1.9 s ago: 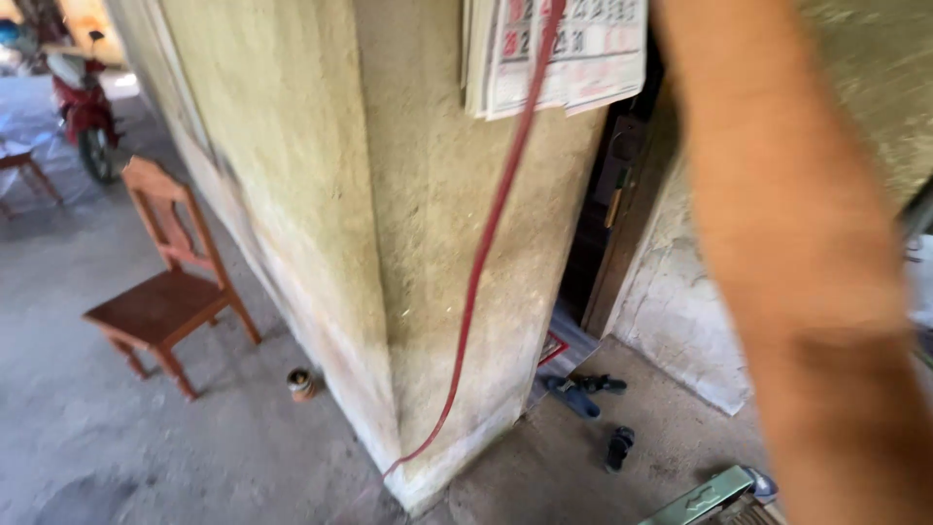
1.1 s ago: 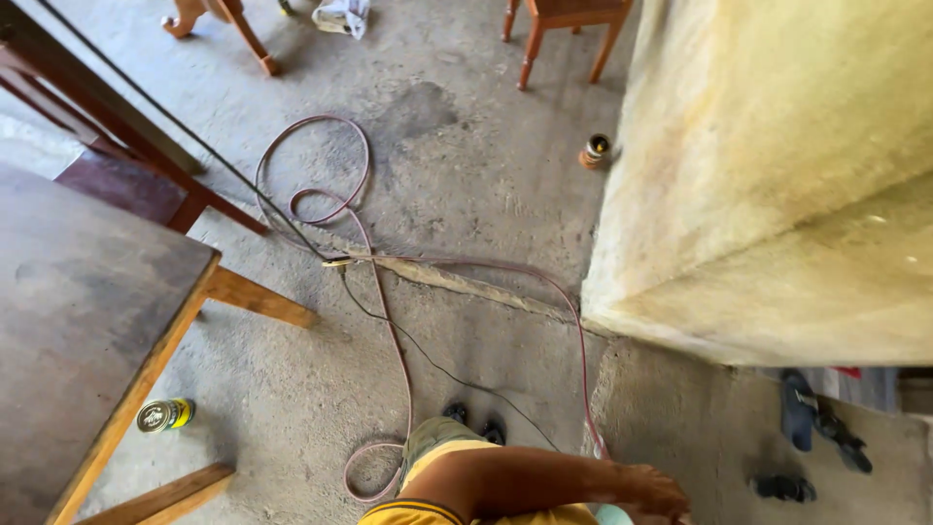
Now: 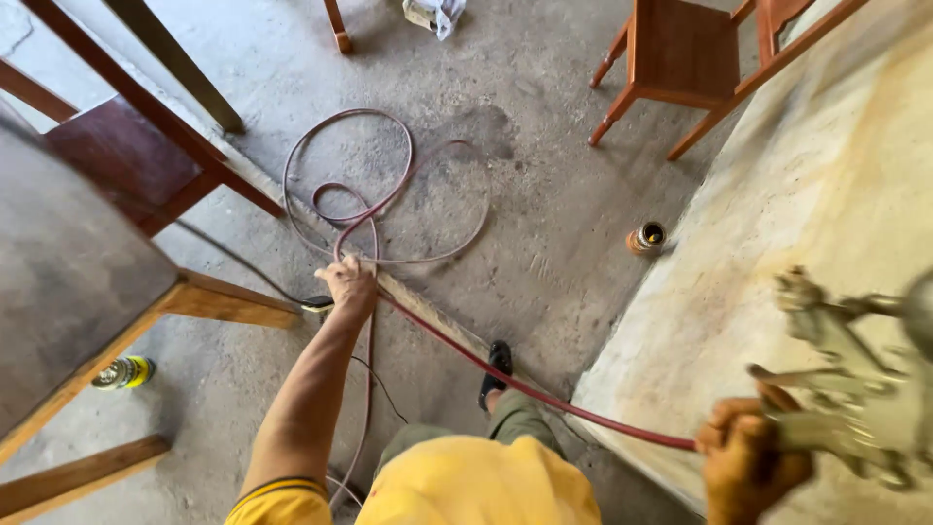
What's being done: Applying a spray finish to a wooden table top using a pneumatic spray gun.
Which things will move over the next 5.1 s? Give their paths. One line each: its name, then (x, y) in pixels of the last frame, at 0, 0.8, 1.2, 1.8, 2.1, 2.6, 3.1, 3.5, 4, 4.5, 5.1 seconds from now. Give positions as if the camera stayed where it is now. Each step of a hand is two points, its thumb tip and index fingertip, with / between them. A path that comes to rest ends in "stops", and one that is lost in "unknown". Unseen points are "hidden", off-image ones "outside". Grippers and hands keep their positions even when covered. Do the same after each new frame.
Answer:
metal spray gun with paint cup: (853, 386) (609, 75) outside outside outside outside outside outside outside outside outside
red air hose: (459, 350) (444, 157) (436, 80) outside (481, 2) (487, 4) outside outside outside outside outside
left hand: (370, 278)/(361, 269) (614, 94)/(609, 87) (578, 3)/(577, 5) outside (545, 5)/(539, 3) (429, 122)/(421, 125) (378, 77)/(374, 84) (375, 58)/(371, 64) (383, 47)/(380, 54) (381, 65)/(377, 72) (390, 87)/(387, 92)
right hand: (739, 437)/(746, 404) (588, 151)/(596, 142) outside outside outside outside outside outside outside outside outside

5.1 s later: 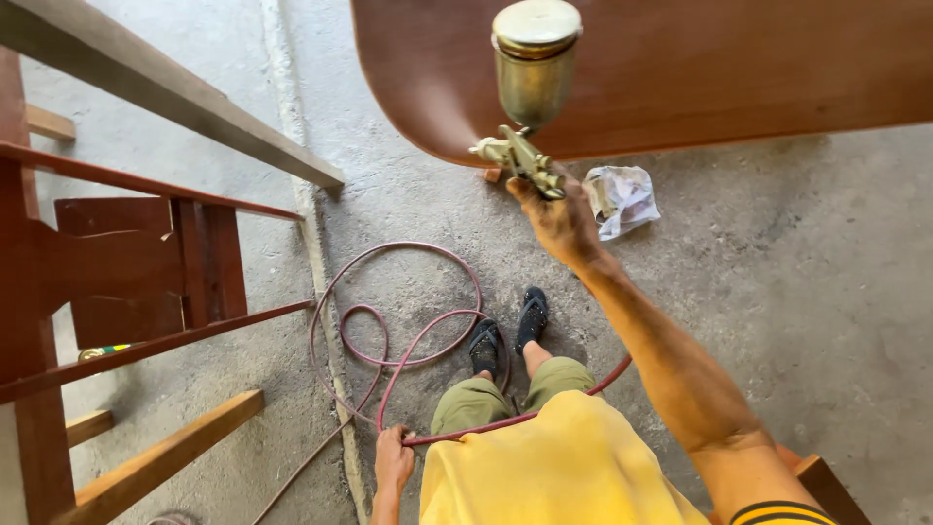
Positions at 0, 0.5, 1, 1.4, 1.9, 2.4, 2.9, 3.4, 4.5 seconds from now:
metal spray gun with paint cup: (525, 143) (462, 103) (723, 66) (906, 37) outside outside outside outside outside
red air hose: (481, 429) (465, 426) (530, 380) (577, 343) (596, 300) (735, 281) (704, 271) (521, 285) (814, 218)
left hand: (410, 433)/(406, 429) (406, 429)/(402, 424) (433, 385)/(430, 382) (475, 354)/(464, 349) (530, 319)/(515, 317) (516, 321)/(505, 316) (492, 327)/(483, 323) (443, 312)/(438, 304) (522, 283)/(510, 275)
right hand: (513, 182)/(516, 173) (452, 148)/(466, 147) (702, 98)/(689, 105) (869, 66)/(858, 87) outside outside outside outside outside

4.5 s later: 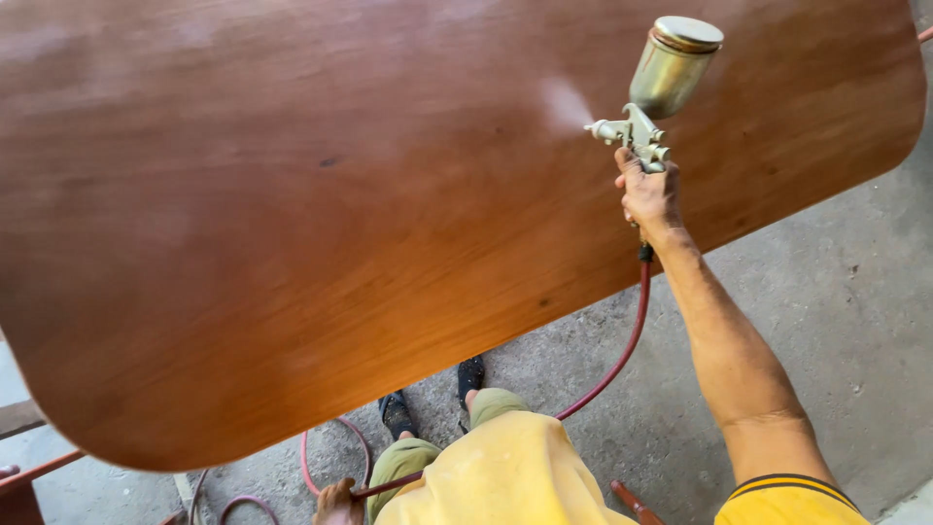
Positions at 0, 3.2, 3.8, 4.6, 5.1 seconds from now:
metal spray gun with paint cup: (643, 124) outside (389, 71) (680, 247) (800, 182)
red air hose: (576, 407) (601, 307) (537, 321) (667, 444) (731, 421)
right hand: (618, 151)/(619, 165) (617, 14)/(620, 34) (449, 120)/(450, 117) (670, 280)/(666, 268) (778, 209)/(774, 216)

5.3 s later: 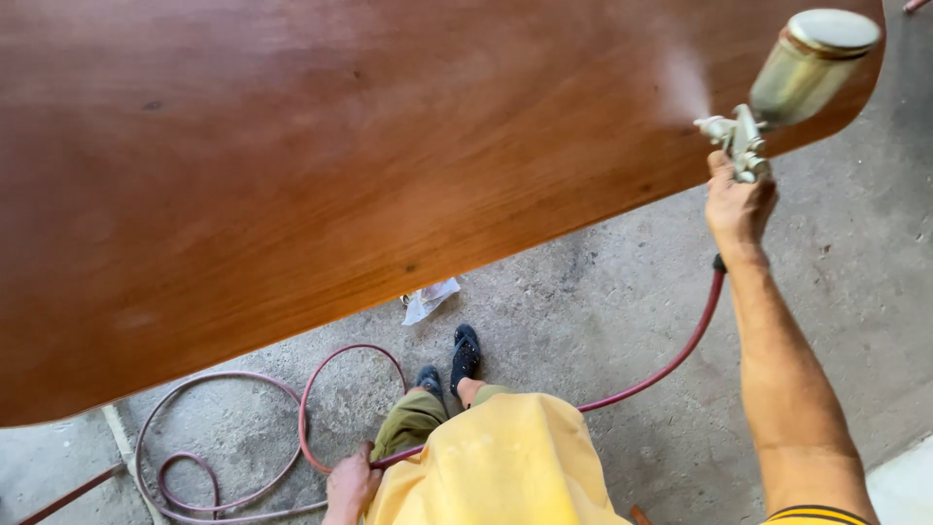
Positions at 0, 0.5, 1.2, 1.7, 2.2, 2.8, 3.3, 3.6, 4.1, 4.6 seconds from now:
metal spray gun with paint cup: (748, 131) (618, 211) (367, 352) (610, 254) (809, 176) (678, 245) (622, 236) (767, 148) outside outside
red air hose: (612, 398) (575, 464) outside (596, 475) (677, 436) (676, 460) (660, 407) (731, 371) (815, 329) (852, 291)
left hand: (373, 467)/(368, 445) (363, 501)/(352, 494) outside/(335, 521) (384, 515)/(372, 500) (460, 482)/(447, 464) (442, 490)/(423, 466) (438, 455)/(425, 439) (484, 431)/(463, 412) (558, 394)/(540, 376) (586, 376)/(569, 358)
right hand: (711, 152)/(718, 163) (595, 241)/(604, 248) (383, 400)/(390, 393) (594, 289)/(587, 290) (782, 198)/(779, 208) (680, 286)/(670, 276) (633, 281)/(629, 273) (759, 187)/(751, 166) (909, 110)/(904, 121) outside

